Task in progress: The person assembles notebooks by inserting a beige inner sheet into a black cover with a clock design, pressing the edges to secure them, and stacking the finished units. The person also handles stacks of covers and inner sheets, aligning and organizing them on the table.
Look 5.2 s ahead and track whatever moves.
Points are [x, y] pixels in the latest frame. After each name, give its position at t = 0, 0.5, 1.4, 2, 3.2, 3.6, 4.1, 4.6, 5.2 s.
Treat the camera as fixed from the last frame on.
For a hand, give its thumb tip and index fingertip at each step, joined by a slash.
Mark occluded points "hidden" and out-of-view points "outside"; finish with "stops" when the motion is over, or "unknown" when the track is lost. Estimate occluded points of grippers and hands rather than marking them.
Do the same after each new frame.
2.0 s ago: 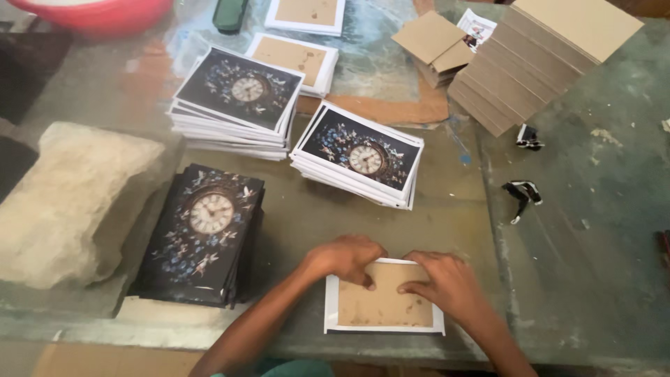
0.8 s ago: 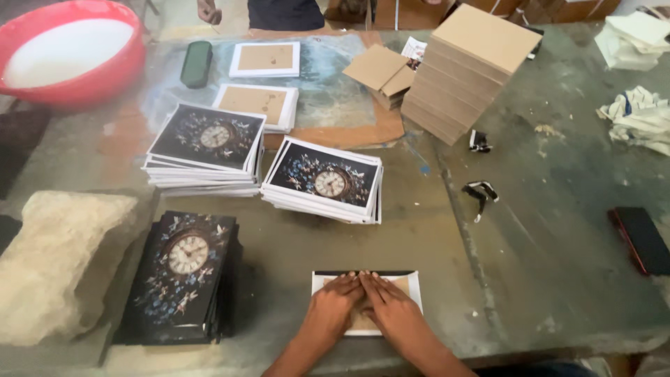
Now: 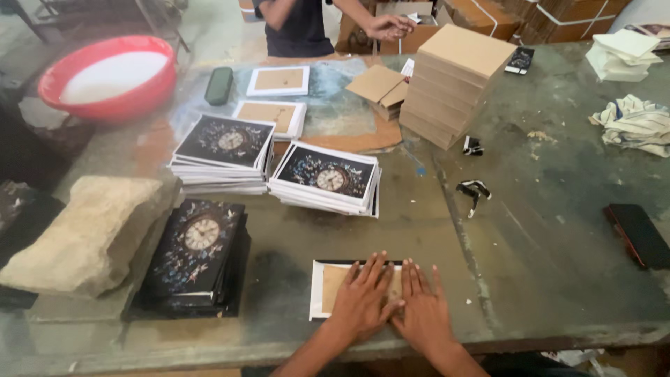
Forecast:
clock-print cover with beige board: [362, 290] [366, 285] [370, 305] [365, 301] [359, 312] [357, 308] [353, 308] [352, 305] [340, 301]
left hand: [400, 301]/[387, 262] [355, 272]/[348, 252] [340, 258]/[352, 270] [334, 251]/[351, 263] [348, 292]/[355, 267] [346, 286]/[353, 275] [373, 245]/[383, 222] [395, 238]/[420, 222] [359, 252]/[354, 259]
right hand: [388, 306]/[405, 260] [352, 319]/[360, 269] [407, 256]/[393, 261] [394, 255]/[392, 259] [380, 274]/[389, 272] [360, 296]/[355, 263] [357, 299]/[363, 271] [359, 296]/[401, 247] [355, 328]/[381, 261]

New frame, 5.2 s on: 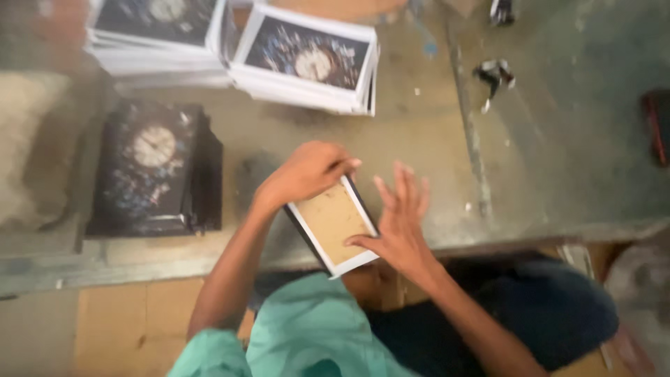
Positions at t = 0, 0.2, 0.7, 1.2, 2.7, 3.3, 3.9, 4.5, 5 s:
clock-print cover with beige board: [332, 218] [368, 154] [384, 130] [367, 173] [359, 221] [352, 225] [350, 227] [347, 231] [344, 232]
left hand: [355, 165]/[348, 171] [309, 171]/[313, 140] [351, 157]/[351, 157] [327, 180]/[331, 165] [324, 193]/[335, 181] [344, 213]/[349, 171] [343, 198]/[339, 195] [364, 143]/[371, 113] [395, 153]/[405, 131]
right hand: [346, 243]/[381, 176] [377, 206]/[441, 160] [404, 172]/[425, 149] [417, 160]/[408, 151] [390, 191]/[383, 175] [381, 192]/[381, 187] [356, 231]/[351, 191] [353, 240]/[389, 180] [346, 250]/[390, 185]

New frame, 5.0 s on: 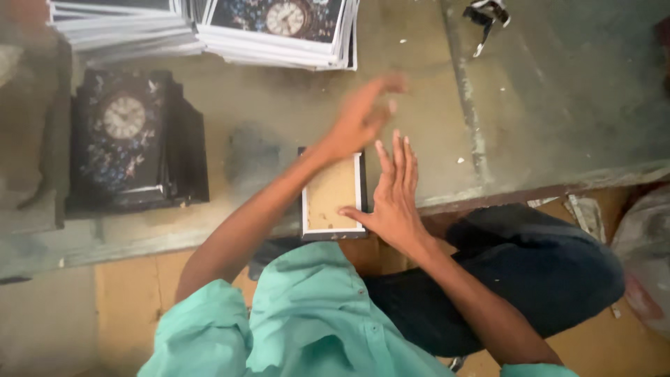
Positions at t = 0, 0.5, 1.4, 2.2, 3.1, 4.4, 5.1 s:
clock-print cover with beige board: [334, 194] [338, 186] [107, 121] [122, 119] stops
clock-print cover with beige board: [277, 13] [277, 13] [277, 13] outside [418, 124] [358, 145] [365, 143]
left hand: [389, 105]/[400, 78] [359, 108]/[364, 85] [190, 149]/[141, 99] [357, 30]/[350, 17] [359, 2]/[364, 16] [328, 137]/[337, 109] [337, 133]/[339, 117]
right hand: [336, 212]/[383, 141] [337, 227]/[374, 146] [422, 170]/[417, 141] [421, 154]/[431, 136] [437, 163]/[454, 128] [380, 130]/[377, 119] [373, 151]/[420, 101]

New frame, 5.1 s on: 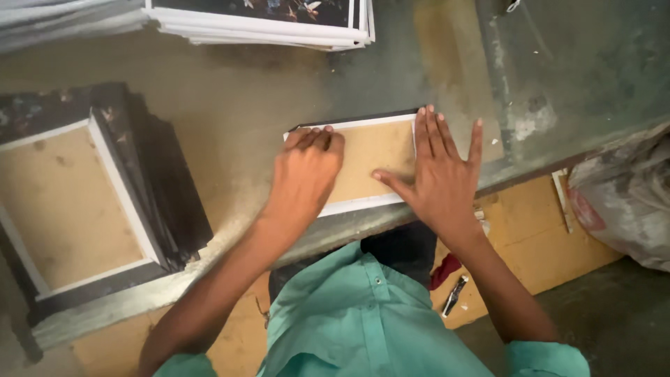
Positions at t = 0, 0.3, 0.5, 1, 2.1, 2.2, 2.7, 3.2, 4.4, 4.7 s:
clock-print cover with beige board: [366, 164] [357, 169] [357, 162] [362, 192] [360, 181] [361, 177] [361, 174] [367, 181] [353, 199] [352, 199]
left hand: [332, 154]/[333, 134] [359, 180]/[321, 121] [301, 176]/[263, 133] [340, 174]/[333, 178] [330, 178]/[343, 147] [330, 180]/[347, 151] [368, 174]/[360, 147] [310, 187]/[316, 145] [326, 139]/[339, 154] [319, 136]/[328, 129]
right hand: [375, 174]/[427, 114] [375, 177]/[427, 116] [372, 168]/[426, 114] [375, 213]/[449, 169] [398, 165]/[386, 149] [388, 168]/[383, 154] [384, 188]/[421, 122] [340, 218]/[361, 169] [385, 142]/[378, 137] [374, 148]/[375, 130]

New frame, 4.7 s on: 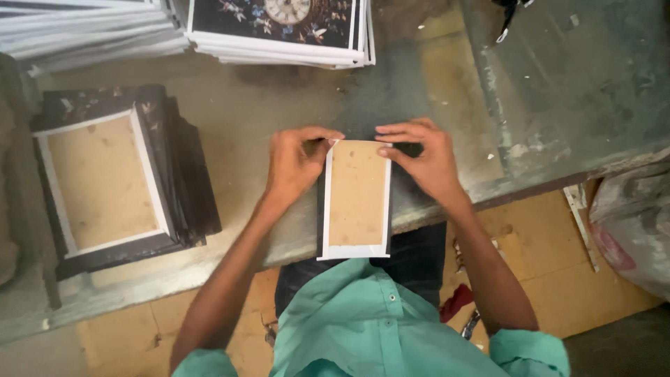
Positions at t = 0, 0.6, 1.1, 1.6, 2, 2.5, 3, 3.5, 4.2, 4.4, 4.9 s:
clock-print cover with beige board: [356, 197] [355, 199] [359, 195] [357, 204] [374, 151] [378, 188] [377, 195] [369, 191] [353, 195] stops
left hand: [328, 143]/[337, 136] [344, 176]/[351, 162] [388, 117]/[417, 89] [419, 87]/[426, 71] [331, 111]/[324, 126] [341, 154]/[360, 161] [344, 150]/[356, 154] [327, 160]/[336, 147] [332, 179]/[338, 156] [328, 155]/[329, 137] [365, 96]/[387, 69]
right hand: [379, 154]/[380, 137] [361, 195]/[356, 144] [364, 183]/[390, 139] [357, 200]/[432, 137] [401, 189]/[478, 141] [427, 154]/[408, 145] [419, 158]/[411, 153] [398, 150]/[390, 131] [359, 197]/[359, 138] [356, 197]/[352, 150] [353, 195]/[404, 131]

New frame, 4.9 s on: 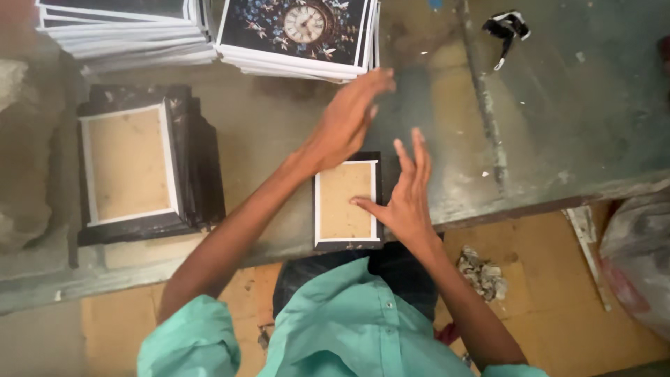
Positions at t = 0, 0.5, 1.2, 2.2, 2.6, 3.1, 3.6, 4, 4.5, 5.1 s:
clock-print cover with beige board: [348, 201] [346, 203] [343, 201] [142, 159] [165, 171] [224, 254] hidden hidden hidden hidden
bunch of black clock-print covers: [143, 167] [143, 167] [143, 167] [143, 167] [178, 175] [213, 250] [335, 205] [339, 212] [337, 224] [318, 209]
left hand: [366, 112]/[387, 89] [395, 98]/[406, 74] [367, 150]/[342, 133] [199, 215]/[146, 186] [206, 261]/[158, 263] [236, 259]/[215, 252] [270, 254]/[252, 194] [302, 229]/[276, 177] [296, 249]/[280, 198] [294, 226]/[283, 180]
right hand: [352, 204]/[401, 144] [346, 227]/[407, 165] [346, 247]/[385, 189] [239, 184]/[241, 117] [128, 146]/[160, 85] [193, 239]/[209, 144] [373, 229]/[402, 175] [356, 235]/[398, 185] [377, 230]/[404, 195] [363, 236]/[362, 195]

